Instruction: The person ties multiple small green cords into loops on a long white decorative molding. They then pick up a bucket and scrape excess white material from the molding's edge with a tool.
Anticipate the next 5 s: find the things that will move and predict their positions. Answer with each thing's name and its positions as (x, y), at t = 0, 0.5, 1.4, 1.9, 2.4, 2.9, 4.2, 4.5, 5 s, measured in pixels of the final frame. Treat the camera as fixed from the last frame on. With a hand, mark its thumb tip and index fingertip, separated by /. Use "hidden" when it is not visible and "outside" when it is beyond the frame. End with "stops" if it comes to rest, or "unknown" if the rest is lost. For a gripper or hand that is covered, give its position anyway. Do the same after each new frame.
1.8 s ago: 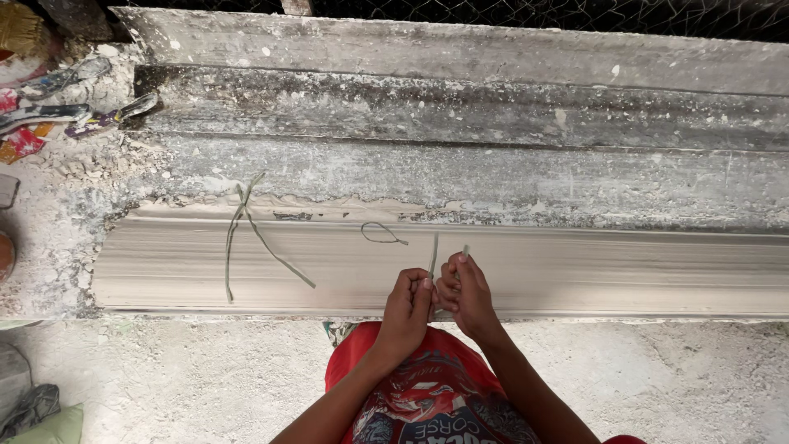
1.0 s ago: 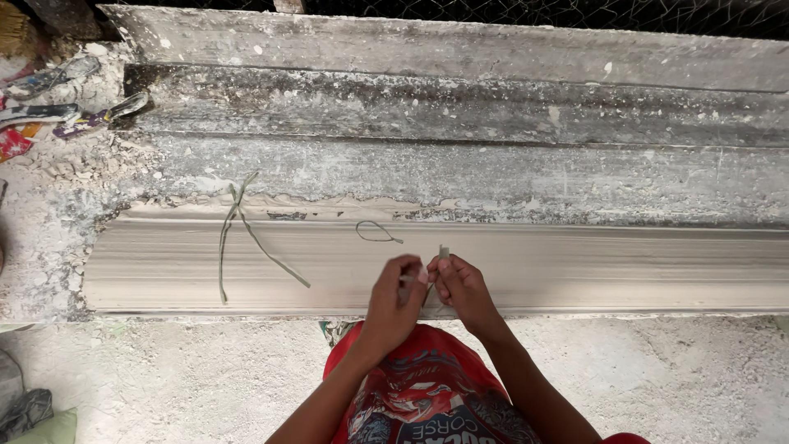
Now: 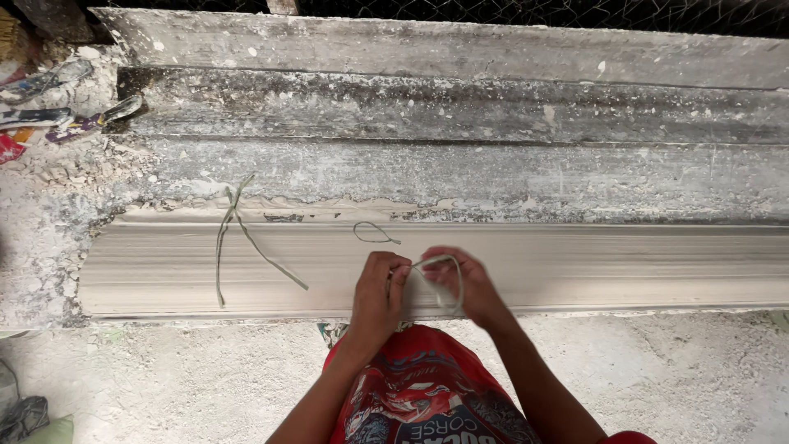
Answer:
small green cord: (449, 271) (456, 263) (436, 269) (434, 270) (432, 272) (432, 277) (431, 277) (422, 264) (430, 265)
left hand: (406, 267)/(406, 262) (420, 274)/(415, 277) (436, 314)/(441, 302) (433, 317)/(438, 315) (422, 261)/(429, 268) (424, 268)/(424, 270) (421, 276)/(431, 280) (415, 264)/(421, 265) (429, 271)/(426, 267)
right hand: (440, 263)/(426, 253) (431, 267)/(414, 263) (434, 295)/(425, 296) (438, 316)/(429, 315) (437, 266)/(437, 265) (434, 275)/(441, 270) (434, 271)/(432, 263) (426, 278)/(423, 260) (437, 270)/(434, 264)

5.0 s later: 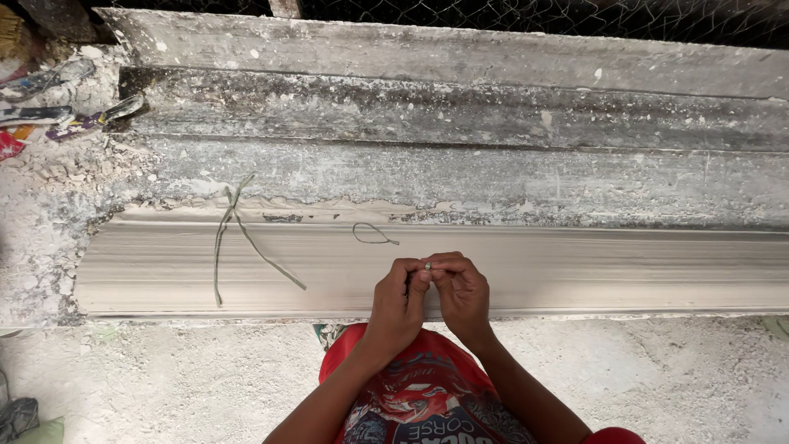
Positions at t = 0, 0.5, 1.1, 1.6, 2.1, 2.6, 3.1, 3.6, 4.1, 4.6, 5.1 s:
small green cord: (428, 266) (431, 277) (434, 269) (440, 266) (441, 279) (425, 273) (431, 270) (416, 271) (446, 281) (417, 269) (423, 270)
left hand: (427, 272)/(424, 268) (436, 280)/(431, 271) (437, 277)/(431, 256) (425, 281)/(434, 275) (435, 296)/(436, 312) (411, 285)/(422, 282) (415, 292)/(437, 295) (396, 264)/(410, 263) (437, 315)/(436, 318) (389, 262)/(397, 265) (408, 277)/(415, 278)
right hand: (435, 271)/(432, 265) (444, 270)/(442, 266) (454, 261)/(453, 258) (434, 278)/(428, 278) (456, 279)/(452, 287) (438, 275)/(429, 270) (458, 261)/(446, 256) (454, 281)/(459, 285) (467, 273)/(466, 273) (450, 275)/(452, 275) (441, 283)/(445, 281)

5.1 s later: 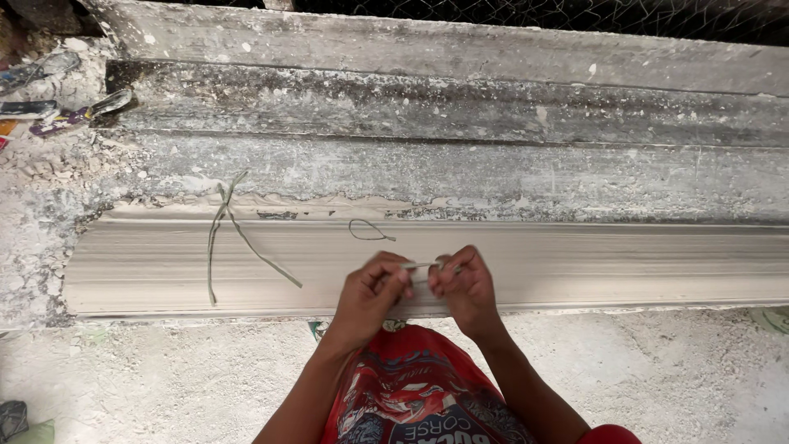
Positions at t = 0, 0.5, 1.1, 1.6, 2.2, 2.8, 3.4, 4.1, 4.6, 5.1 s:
small green cord: (420, 266) (432, 281) (394, 273) (424, 275) (346, 272) (350, 243) stops
small green cord: (250, 245) (250, 245) (250, 245) (250, 245) (250, 245) (250, 245) (270, 249) (334, 266) (340, 259) (324, 261)
left hand: (405, 274)/(412, 275) (409, 301)/(426, 310) (385, 243)/(373, 240) (417, 294)/(427, 302) (359, 249)/(351, 238) (348, 241)/(350, 236) (306, 275)/(310, 270) (347, 279)/(354, 283) (356, 278)/(361, 285) (325, 286)/(344, 260)
right hand: (439, 279)/(442, 277) (449, 264)/(446, 265) (421, 302)/(428, 301) (452, 261)/(451, 264) (401, 288)/(407, 288) (408, 244)/(412, 240) (416, 275)/(410, 272) (390, 256)/(374, 263) (378, 251)/(357, 247) (363, 275)/(356, 282)

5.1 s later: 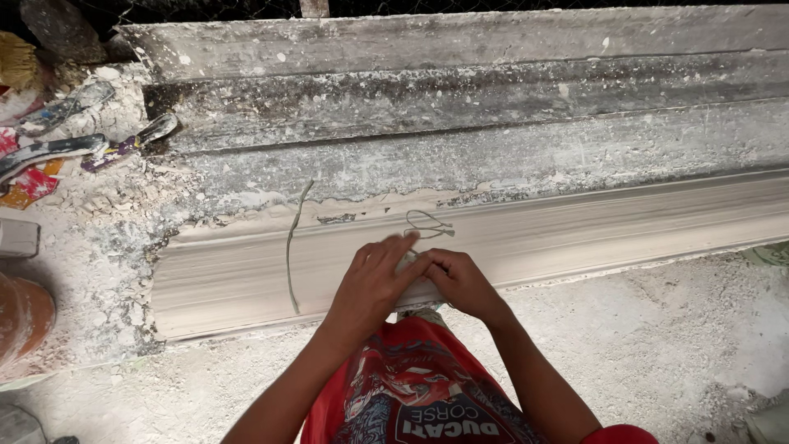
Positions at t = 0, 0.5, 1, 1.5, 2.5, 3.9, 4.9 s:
small green cord: (417, 255) (461, 246) (468, 236) (440, 238) (430, 277) (421, 256) (423, 262)
left hand: (403, 279)/(421, 252) (413, 256)/(414, 249) (434, 262)/(434, 259) (428, 286)/(431, 274) (423, 262)/(430, 269) (412, 259)/(421, 260) (427, 262)/(425, 256)
right hand: (424, 264)/(415, 272) (455, 251)/(441, 238) (444, 254)/(427, 247) (436, 259)/(421, 259) (436, 271)/(436, 264) (425, 270)/(421, 255) (436, 256)/(432, 254)

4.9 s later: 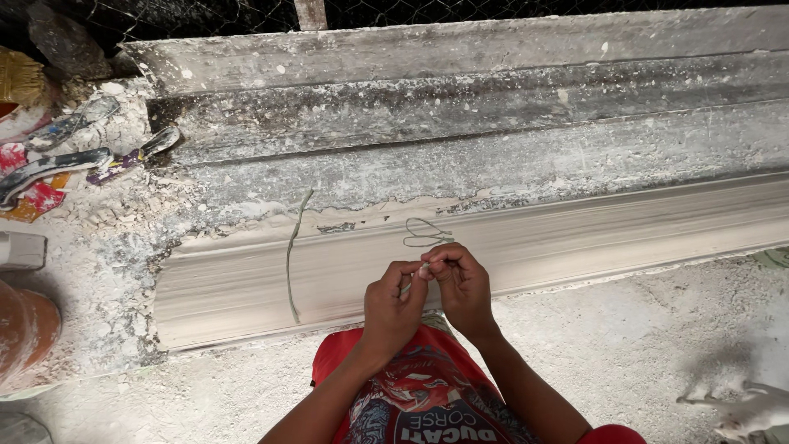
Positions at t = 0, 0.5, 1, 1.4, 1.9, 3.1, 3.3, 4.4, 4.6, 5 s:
small green cord: (420, 270) (428, 267) (439, 278) (424, 268) (433, 272) (408, 261) (429, 258) (430, 253) (429, 247) (426, 244)
small green cord: (288, 254) (288, 254) (288, 254) (288, 254) (288, 254) (288, 254) (288, 254) (288, 254) (294, 241) (343, 262)
left hand: (426, 270)/(425, 264) (416, 269)/(422, 268) (414, 276)/(413, 298) (406, 272)/(414, 265) (419, 295)/(436, 294) (391, 245)/(391, 238) (401, 264)/(418, 271) (366, 250)/(357, 238) (315, 252)/(309, 240) (364, 263)/(375, 253)
right hand: (435, 263)/(432, 262) (437, 265)/(441, 236) (459, 269)/(462, 287) (452, 261)/(438, 265) (469, 253)/(460, 253) (440, 270)/(444, 275) (463, 251)/(465, 257) (453, 230)/(447, 233) (450, 228)/(456, 219) (429, 250)/(421, 240)

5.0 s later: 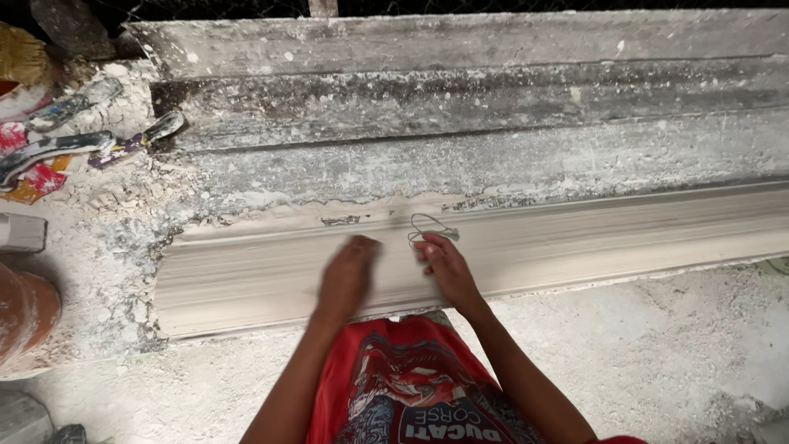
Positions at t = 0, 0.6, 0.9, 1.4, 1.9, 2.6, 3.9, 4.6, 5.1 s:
small green cord: (346, 257) (431, 299) (439, 283) (544, 344) (615, 427) (613, 427) (537, 340) (525, 312) (493, 320)
left hand: (366, 257)/(377, 248) (426, 296)/(440, 292) (431, 292)/(439, 302) (488, 342)/(488, 353) (540, 399)/(530, 408) (541, 405)/(531, 414) (473, 317)/(476, 319) (464, 332)/(468, 326) (458, 368)/(460, 366)
right hand: (432, 246)/(423, 236) (474, 238)/(461, 248) (490, 258)/(483, 271) (538, 342)/(514, 345) (572, 405)/(539, 391) (571, 408)/(543, 381) (473, 327)/(468, 306) (476, 320)/(469, 313) (458, 356)/(452, 352)

